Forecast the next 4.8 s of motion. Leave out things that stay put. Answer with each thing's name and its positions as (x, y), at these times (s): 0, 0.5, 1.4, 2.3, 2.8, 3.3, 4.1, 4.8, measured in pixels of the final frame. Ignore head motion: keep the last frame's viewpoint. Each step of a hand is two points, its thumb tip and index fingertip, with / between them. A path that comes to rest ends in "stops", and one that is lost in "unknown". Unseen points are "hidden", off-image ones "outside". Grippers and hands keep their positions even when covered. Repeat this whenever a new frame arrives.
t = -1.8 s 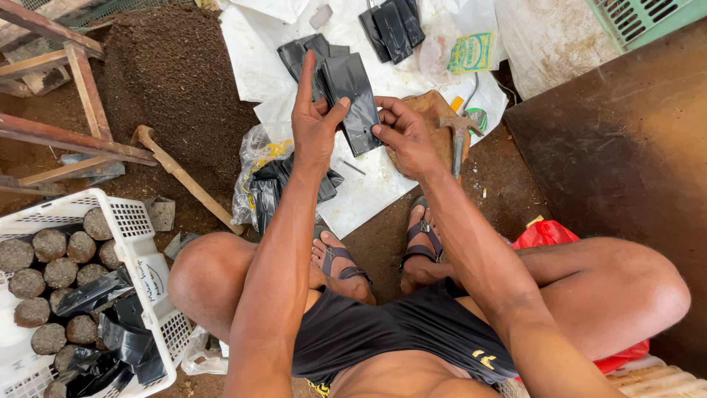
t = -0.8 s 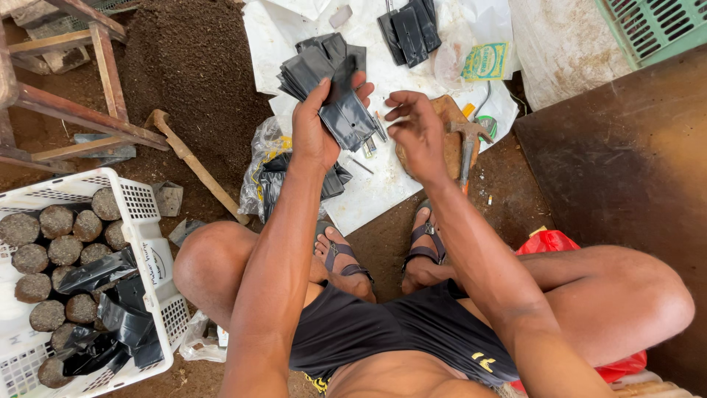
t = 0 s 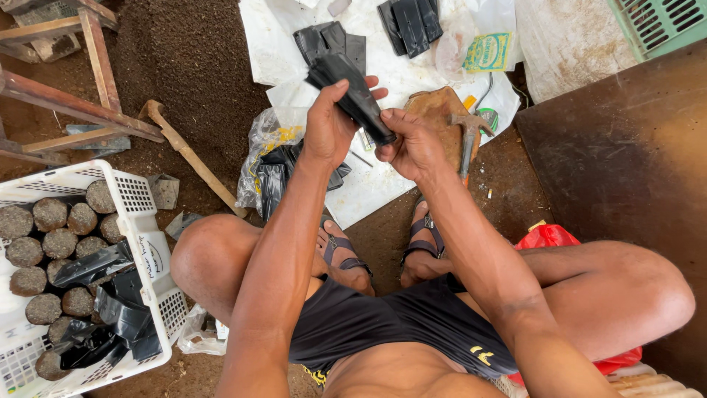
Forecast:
stack of black plastic planting bags: (353, 97) (338, 104) (346, 91) (352, 110) (351, 105) (387, 101) (363, 107) (350, 104)
left hand: (339, 83)/(364, 76) (328, 69)/(302, 92) (335, 81)/(320, 69) (336, 82)/(320, 62) (328, 93)/(299, 59) (358, 104)/(338, 80) (355, 102)/(361, 80) (350, 98)/(354, 79)
right hand: (388, 114)/(384, 122) (369, 143)/(359, 112) (384, 130)/(366, 118) (382, 123)/(385, 121) (382, 123)/(370, 116) (396, 109)/(394, 101) (381, 127)/(375, 109) (377, 140)/(375, 108)

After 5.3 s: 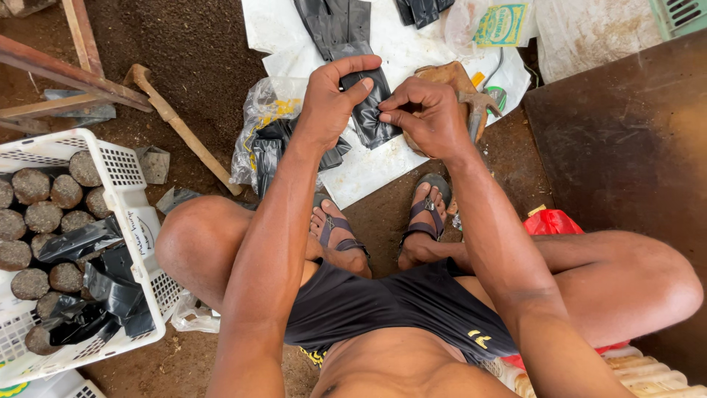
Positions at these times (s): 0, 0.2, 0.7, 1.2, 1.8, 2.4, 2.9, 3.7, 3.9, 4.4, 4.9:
stack of black plastic planting bags: (366, 96) (371, 90) (382, 90) (379, 92) (373, 68) (381, 61) (378, 41) (391, 52) (397, 54) (385, 51) (340, 50)
small orange stapler: hidden hidden hidden hidden hidden hidden hidden (422, 138) (420, 136) (422, 138) (351, 177)
left hand: (371, 84)/(378, 63) (385, 121)/(389, 62) (382, 139)/(403, 59) (379, 85)/(390, 52) (363, 84)/(373, 23) (382, 72)/(380, 26) (401, 62)/(398, 12) (408, 78)/(410, 28) (413, 87)/(421, 37) (388, 74)/(384, 18) (326, 51)/(341, 7)
right hand: (382, 118)/(386, 108) (388, 113)/(392, 108) (392, 116)/(405, 109) (416, 101)/(414, 78) (403, 85)/(414, 63) (429, 83)/(430, 71) (402, 113)/(414, 95) (439, 137)/(416, 118) (436, 138)/(415, 120) (440, 135)/(417, 122) (338, 178)/(349, 106)

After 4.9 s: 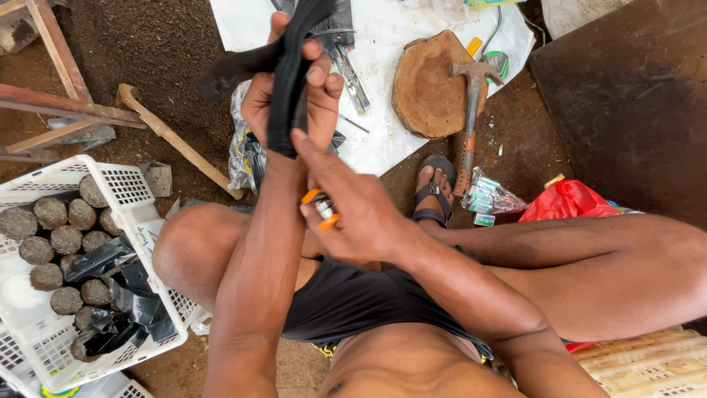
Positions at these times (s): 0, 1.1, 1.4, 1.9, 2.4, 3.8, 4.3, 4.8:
stack of black plastic planting bags: (289, 72) (335, 67) (334, 75) (347, 78) (359, 88) (361, 88) (317, 66) (340, 88)
small orange stapler: (321, 209) (417, 150) (394, 165) (394, 169) (411, 169) (433, 155) (414, 140) (413, 113)
single black plastic planting bag: hidden hidden hidden hidden hidden hidden (383, 131) (371, 163)
left hand: (277, 73)/(285, 21) (320, 101)/(358, 47) (337, 84)/(343, 45) (359, 103)/(361, 61) (372, 117)/(382, 76) (375, 112)/(380, 60) (327, 73)/(244, 28) (369, 106)/(295, 45)
right hand: (311, 208)/(306, 136) (442, 140)/(392, 120) (400, 168)/(381, 145) (404, 176)/(391, 145) (422, 175)/(400, 143) (416, 162)/(401, 135) (394, 143)/(399, 143) (400, 112)/(393, 112)

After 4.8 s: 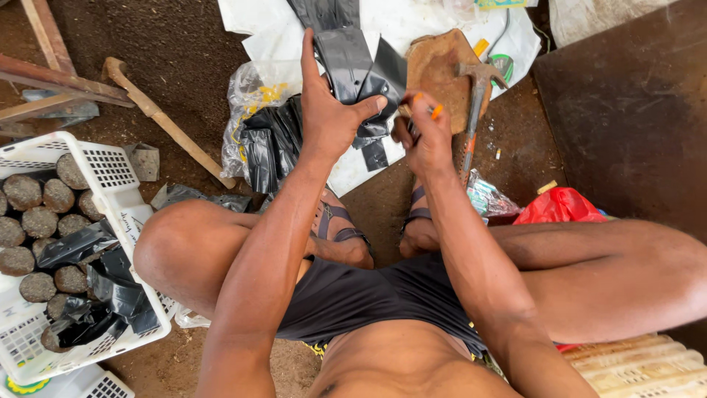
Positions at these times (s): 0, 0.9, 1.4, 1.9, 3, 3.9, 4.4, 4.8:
stack of black plastic planting bags: (353, 80) (399, 81) (413, 85) (400, 85) (399, 88) (415, 104) (400, 101) (406, 106)
small orange stapler: (425, 112) (477, 106) (478, 104) (495, 94) (462, 107) (470, 114) (507, 99) (476, 93)
single black plastic planting bag: hidden hidden hidden (439, 94) (430, 81) (436, 93) (464, 89) (437, 90)
left hand: (383, 101)/(311, 31) (396, 75)/(365, 13) (402, 80)/(379, 21) (396, 88)/(375, 23) (394, 79)/(360, 32) (401, 103)/(392, 37) (402, 92)/(377, 26) (427, 120)/(425, 124)
right hand: (413, 109)/(404, 108) (444, 86)/(451, 97) (449, 90)/(452, 95) (467, 82)/(471, 83) (434, 93)/(440, 107) (438, 98)/(454, 105) (467, 91)/(482, 74) (443, 90)/(462, 57)

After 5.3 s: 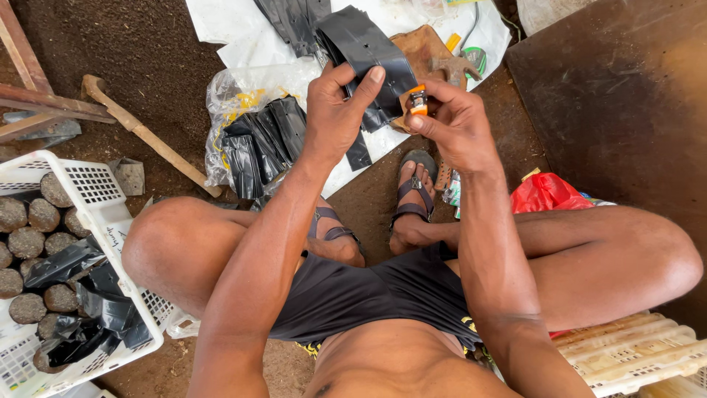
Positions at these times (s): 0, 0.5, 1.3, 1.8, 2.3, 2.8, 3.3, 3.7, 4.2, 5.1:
stack of black plastic planting bags: (351, 72) (353, 69) (356, 68) (367, 87) (330, 64) (340, 68) (360, 82) (368, 102) (354, 102) (342, 67)
small orange stapler: (418, 102) (413, 106) (418, 103) (442, 98) (387, 142) (407, 97) (432, 105) (429, 110) (437, 96) (406, 98)
single black plastic planting bag: (370, 53) (377, 51) (385, 55) (382, 68) (360, 136) (355, 147) stops
single black plastic planting bag: hidden hidden hidden hidden hidden hidden hidden (369, 74) (373, 83) (340, 45)
left hand: (380, 75)/(384, 76) (389, 83)/(390, 81) (397, 90)/(397, 93) (379, 82)/(383, 82) (332, 73)/(324, 30) (357, 76)/(345, 37) (342, 67)/(329, 19) (364, 82)/(373, 71) (354, 91)/(372, 106) (375, 82)/(375, 81)
right hand: (409, 120)/(408, 88) (405, 117)/(412, 85) (409, 113)/(416, 88) (413, 90)/(417, 94) (373, 142)/(375, 144) (371, 96)/(386, 91) (399, 88)/(411, 94) (398, 96)/(410, 97) (405, 84)/(417, 87) (392, 116)/(393, 90)

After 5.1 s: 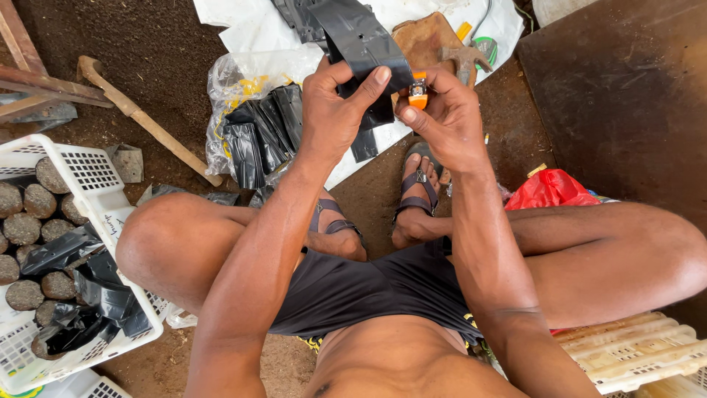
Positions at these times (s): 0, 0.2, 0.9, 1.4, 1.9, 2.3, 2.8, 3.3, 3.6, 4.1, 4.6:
stack of black plastic planting bags: (351, 57) (352, 57) (355, 56) (356, 58) (342, 69) (343, 63) (376, 76) (365, 77) (370, 66) (367, 114) (355, 76)
small orange stapler: (418, 92) (413, 98) (416, 96) (419, 95) (419, 108) (411, 111) (434, 93) (447, 99) (476, 90) (444, 88) (425, 101)
single black plastic planting bag: (370, 44) (366, 39) (392, 25) (399, 28) (382, 68) (363, 146) stops
single black plastic planting bag: hidden hidden hidden hidden hidden hidden hidden (407, 69) (425, 100) (386, 70) (366, 51)
left hand: (386, 74)/(385, 73) (389, 76)/(388, 72) (399, 83)/(399, 82) (404, 87)/(399, 84) (342, 55)/(350, 28) (340, 58)/(336, 21) (369, 63)/(361, 25) (368, 71)/(377, 56) (360, 80)/(375, 82) (391, 98)/(390, 101) (376, 73)/(376, 87)
right hand: (402, 111)/(403, 83) (412, 111)/(404, 77) (415, 106)/(413, 77) (416, 100)/(413, 77) (398, 102)/(403, 107) (391, 101)/(396, 111) (396, 85)/(412, 96) (408, 85)/(417, 87) (441, 77)/(444, 71) (445, 85)/(430, 60) (423, 89)/(405, 87)

